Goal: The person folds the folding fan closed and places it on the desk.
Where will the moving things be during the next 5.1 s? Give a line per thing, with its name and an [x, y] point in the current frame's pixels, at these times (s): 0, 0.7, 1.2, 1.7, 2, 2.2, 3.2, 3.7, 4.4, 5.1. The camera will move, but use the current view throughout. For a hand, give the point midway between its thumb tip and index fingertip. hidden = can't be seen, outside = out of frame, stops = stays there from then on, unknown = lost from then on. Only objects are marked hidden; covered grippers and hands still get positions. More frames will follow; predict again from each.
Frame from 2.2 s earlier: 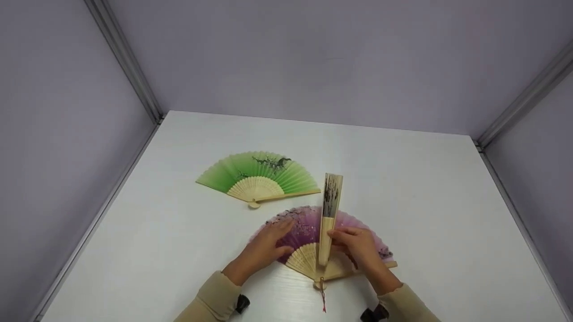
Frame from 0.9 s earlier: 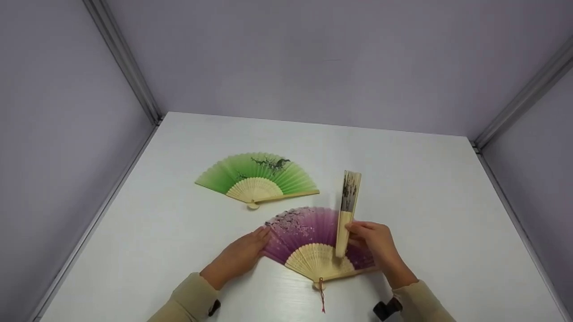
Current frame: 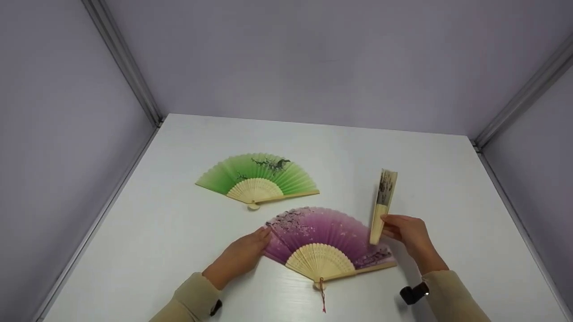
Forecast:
closed bamboo fan with gray pattern: [382, 206] [413, 202] [420, 204] stops
right hand: [381, 214] [412, 210] [419, 211] [420, 212] [422, 213] [423, 214] [425, 213] [426, 213] [428, 214] [437, 224]

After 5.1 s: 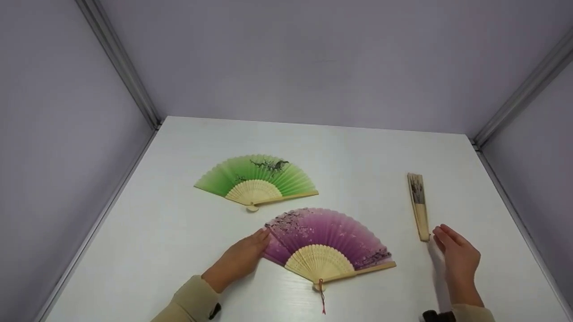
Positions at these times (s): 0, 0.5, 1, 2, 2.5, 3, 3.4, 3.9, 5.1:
right hand: [437, 224] [423, 234] [392, 255] [359, 281] [353, 280] [350, 275] [347, 272] stops

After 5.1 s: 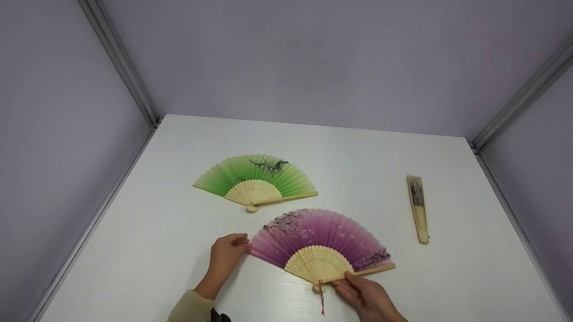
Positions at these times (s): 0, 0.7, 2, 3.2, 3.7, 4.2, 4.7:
purple floral folding fan: [320, 245] [320, 245] [321, 233] [318, 212] [318, 207] stops
left hand: [251, 239] [249, 241] [255, 235] [258, 216] [257, 211] [259, 209] [261, 207]
right hand: [343, 271] [345, 271] [348, 259] [345, 238] [345, 234] stops

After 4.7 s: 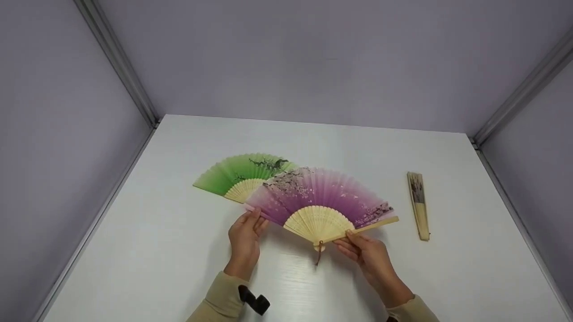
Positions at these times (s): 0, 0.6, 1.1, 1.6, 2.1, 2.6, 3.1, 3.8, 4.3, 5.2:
left hand: [262, 207] [263, 205] [263, 205] [263, 205] [264, 204] [266, 202] [268, 202] [269, 201] stops

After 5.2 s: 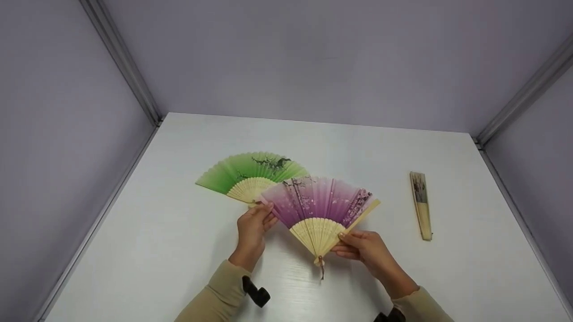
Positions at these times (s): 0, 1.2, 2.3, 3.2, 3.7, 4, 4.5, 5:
left hand: [274, 203] [279, 202] [283, 202] [287, 202] [287, 202] stops
right hand: [337, 232] [335, 235] [332, 237] [332, 240] [331, 242] stops

